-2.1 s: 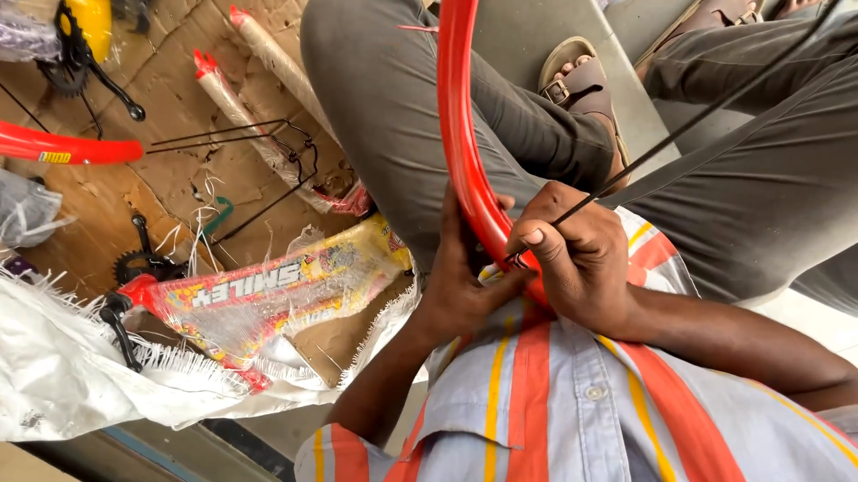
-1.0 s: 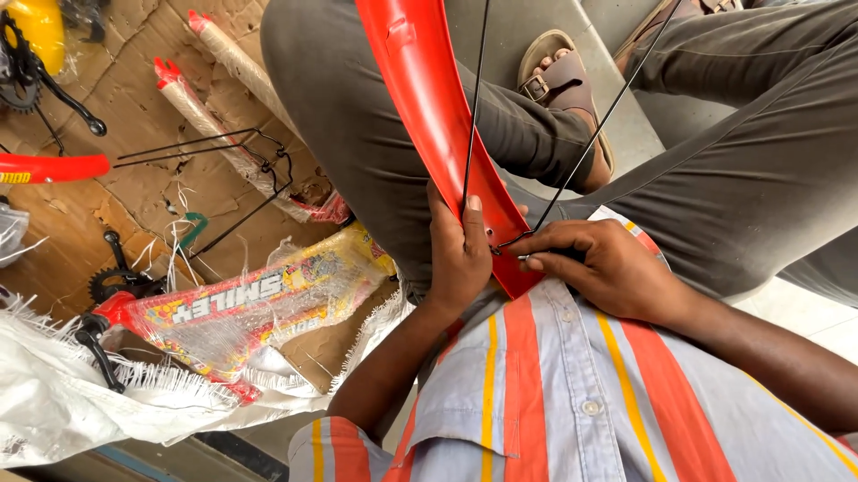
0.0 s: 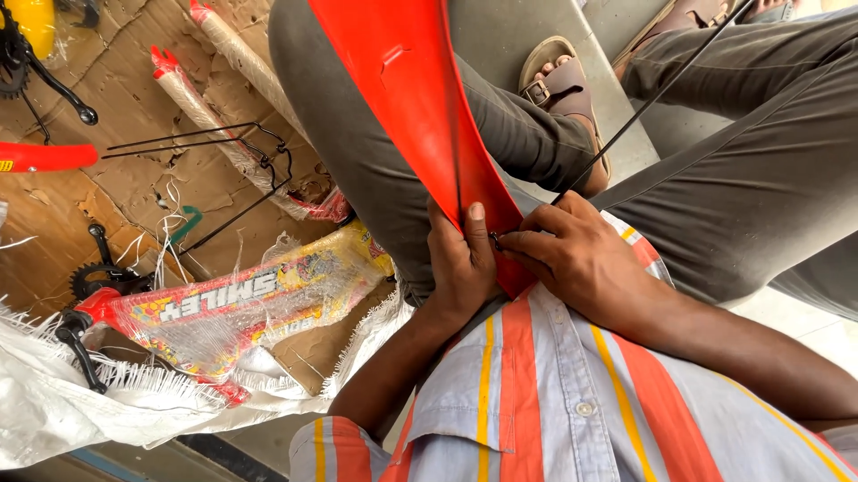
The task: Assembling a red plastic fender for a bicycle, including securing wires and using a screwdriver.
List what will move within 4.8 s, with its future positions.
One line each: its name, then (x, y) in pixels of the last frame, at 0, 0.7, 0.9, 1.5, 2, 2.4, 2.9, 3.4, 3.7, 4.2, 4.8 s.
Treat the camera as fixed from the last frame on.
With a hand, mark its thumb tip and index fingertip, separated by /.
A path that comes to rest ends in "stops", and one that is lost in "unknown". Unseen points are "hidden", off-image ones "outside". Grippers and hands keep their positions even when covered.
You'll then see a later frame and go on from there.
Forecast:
red plastic fender: (413, 100) (369, 91) (370, 97) (358, 86) (361, 91) (381, 88) (437, 93) (507, 112) (558, 139) (517, 134) (388, 111)
black wire fender stay: (493, 238) (486, 231) (484, 235) (485, 219) (487, 226) (482, 216) (469, 227) (480, 258) (472, 296) (480, 295) (469, 230)
left hand: (478, 207)/(463, 191) (470, 211)/(447, 189) (468, 208)/(444, 188) (466, 201)/(441, 183) (475, 203)/(449, 187) (497, 219)/(452, 177) (479, 231)/(457, 171) (464, 283)/(505, 210) (456, 289)/(510, 240) (476, 292)/(509, 229) (479, 236)/(440, 168)
right hand: (520, 264)/(503, 243) (518, 257)/(494, 232) (504, 249)/(497, 235) (572, 189)/(569, 180) (567, 178)/(565, 161) (585, 201)/(554, 189) (567, 218)/(546, 210) (552, 248)/(528, 231) (542, 264)/(525, 252) (544, 289)/(511, 279) (550, 213)/(526, 197)

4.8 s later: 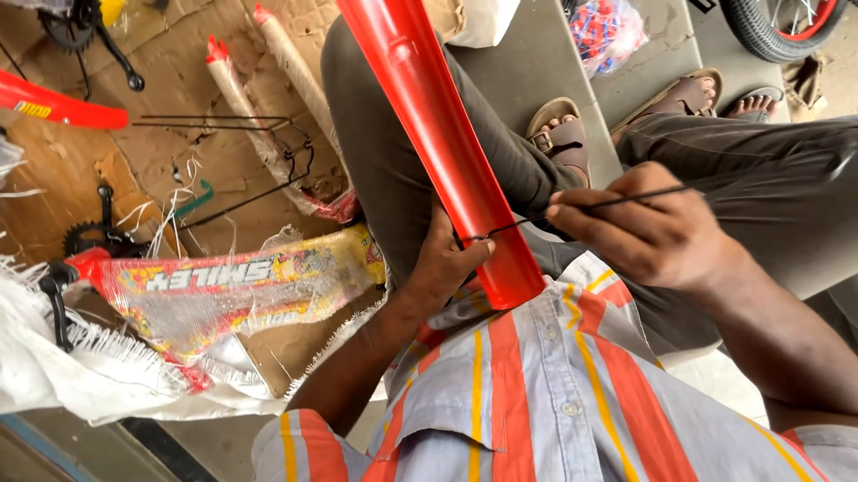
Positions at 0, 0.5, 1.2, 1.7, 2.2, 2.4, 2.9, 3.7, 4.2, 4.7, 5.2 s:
red plastic fender: (432, 114) (457, 115) (447, 111) (457, 114) (449, 95) (437, 89) (441, 68) (455, 61) (451, 64) (505, 1) (646, 12)
black wire fender stay: (488, 236) (493, 232) (493, 225) (498, 226) (504, 227) (502, 223) (510, 228) (506, 229) (496, 244) (546, 196) (606, 175)
left hand: (491, 246)/(466, 177) (498, 242)/(483, 182) (486, 219)/(475, 181) (491, 220)/(479, 182) (493, 217)/(481, 183) (490, 217)/(482, 190) (497, 218)/(495, 187) (494, 217)/(501, 186) (487, 230)/(470, 183) (536, 192)/(527, 121) (616, 160)/(637, 95)
right hand: (573, 230)/(558, 210) (588, 237)/(559, 210) (583, 234)/(566, 217) (595, 258)/(600, 249) (516, 241)/(515, 226) (508, 238)/(510, 223) (516, 252)/(511, 231) (509, 250)/(513, 231) (502, 258)/(509, 251) (608, 224)/(600, 227) (615, 194)/(594, 178)

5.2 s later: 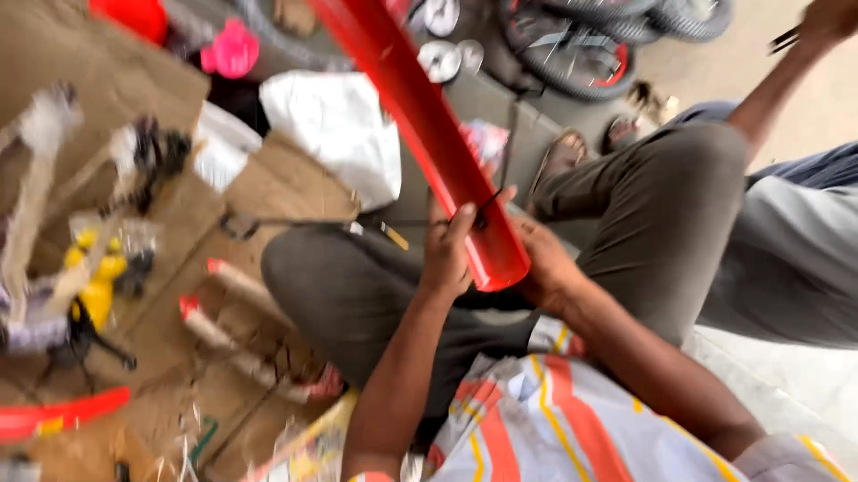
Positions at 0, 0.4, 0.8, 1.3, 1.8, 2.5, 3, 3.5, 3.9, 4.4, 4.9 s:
red plastic fender: (422, 114) (425, 136) (422, 134) (423, 72) (399, 81) (387, 95) (400, 107) (395, 118) (431, 126) (434, 122) (408, 141)
black wire fender stay: (480, 214) (476, 224) (477, 221) (476, 223) (480, 225) (480, 224) (476, 223) (474, 220) (493, 229) stops
left hand: (470, 205)/(455, 158) (466, 212)/(456, 170) (463, 213)/(455, 176) (466, 215)/(443, 178) (470, 214)/(437, 181) (470, 219)/(435, 186) (469, 218)/(450, 196) (469, 220)/(446, 197) (482, 217)/(464, 205) (486, 217)/(478, 203) (484, 218)/(478, 207)
right hand: (499, 220)/(480, 218) (490, 227)/(476, 214) (510, 211)/(484, 220) (486, 242)/(475, 228) (483, 236)/(476, 225) (487, 240)/(483, 227) (485, 236)/(477, 225) (484, 238)/(478, 224) (494, 232)/(497, 222) stops

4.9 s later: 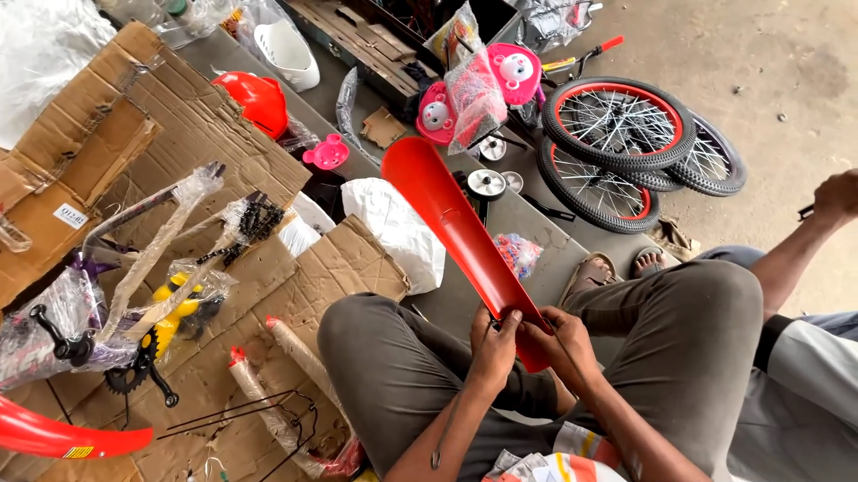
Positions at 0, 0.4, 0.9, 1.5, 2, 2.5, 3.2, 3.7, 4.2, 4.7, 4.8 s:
red plastic fender: (456, 238) (452, 241) (399, 179) (369, 172) (362, 179) (366, 193) (381, 171) (381, 173) (371, 151) (382, 164) (384, 164)
black wire fender stay: (520, 319) (516, 316) (479, 260) (461, 244) (458, 250) (467, 245) (475, 241) (468, 246) (469, 236) stops
left hand: (516, 309)/(510, 300) (512, 309)/(504, 302) (475, 253)/(465, 244) (457, 239)/(448, 230) (459, 244)/(450, 230) (455, 245)/(445, 236) (463, 241)/(455, 228) (459, 244)/(454, 232) (464, 236)/(462, 233) (463, 233)/(462, 227) (463, 232)/(462, 226)
right hand: (523, 323)/(526, 317) (524, 324)/(528, 318) (578, 310)/(564, 294) (528, 281)/(523, 272) (467, 256)/(469, 250) (472, 257)/(472, 249) (479, 253)/(479, 248) (475, 258)/(475, 250) (478, 253)/(476, 240) stops

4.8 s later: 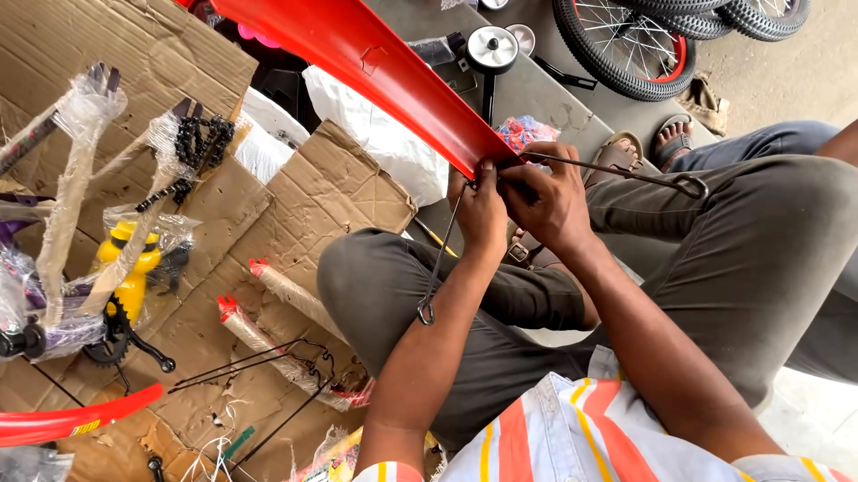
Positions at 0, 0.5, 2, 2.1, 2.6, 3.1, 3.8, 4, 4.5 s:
red plastic fender: (373, 64) (391, 70) (401, 77) (397, 77) (398, 70) (388, 62) (394, 65) (397, 65) (419, 56)
black wire fender stay: (495, 166) (496, 169) (495, 171) (496, 172) (496, 171) (503, 174) stops
left hand: (487, 159)/(484, 150) (488, 160)/(491, 155) (486, 164)/(485, 157) (485, 165)/(483, 154) (488, 165)/(487, 158) (491, 170)/(489, 158) stops
right hand: (502, 187)/(505, 174) (504, 189)/(507, 176) (503, 197)/(509, 178) (504, 194)/(522, 194) (505, 197)/(512, 175) (510, 200)/(521, 190) (515, 202)/(517, 185) (515, 198)/(519, 185) (510, 187)/(520, 180)

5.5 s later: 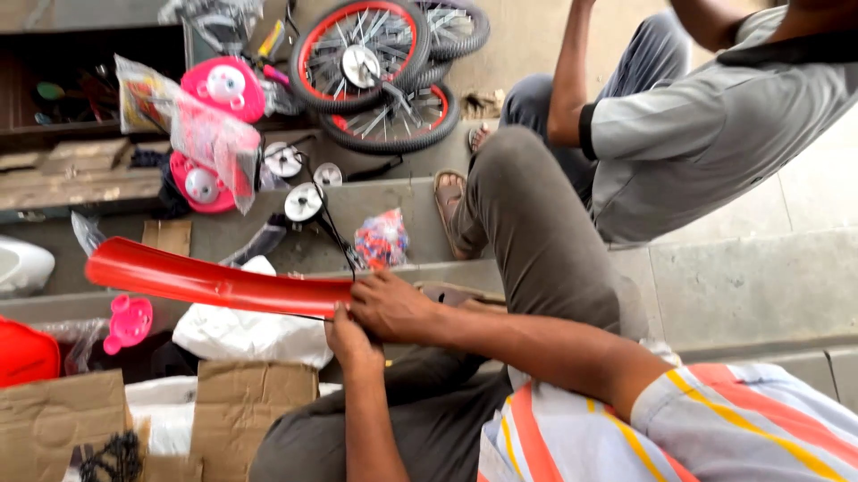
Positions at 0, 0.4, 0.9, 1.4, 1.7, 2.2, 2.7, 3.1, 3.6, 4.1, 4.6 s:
red plastic fender: (225, 285) (265, 240) (289, 267) (326, 274) (327, 268) (273, 309) (172, 347) (243, 276) (236, 282) (310, 269) (401, 316)
black wire fender stay: (346, 301) (335, 279) (327, 309) (317, 343) (322, 332) (295, 331) (263, 330) (253, 347) (272, 336) (289, 325) (347, 345)
yellow screwdriver with green handle: (352, 383) (352, 383) (352, 383) (352, 383) (352, 383) (352, 383) (352, 383) (352, 383) (372, 322) (321, 283) (348, 363)
left hand: (336, 304)/(340, 297) (340, 298)/(352, 287) (333, 318)/(349, 285) (347, 304)/(353, 290) (350, 300)/(357, 287) (308, 348)/(313, 336) (275, 394)/(256, 380) (297, 323)/(292, 326) (292, 319)/(290, 318) (340, 315)/(334, 316) (399, 365)/(394, 353)
right hand: (360, 320)/(357, 306) (371, 307)/(359, 292) (363, 294)/(348, 285) (369, 296)/(350, 290) (373, 292)/(356, 283) (423, 220)/(423, 232) (427, 227)/(429, 234) (404, 344)/(416, 320) (419, 324)/(423, 313) (403, 260)/(405, 237) (481, 308)/(461, 290)

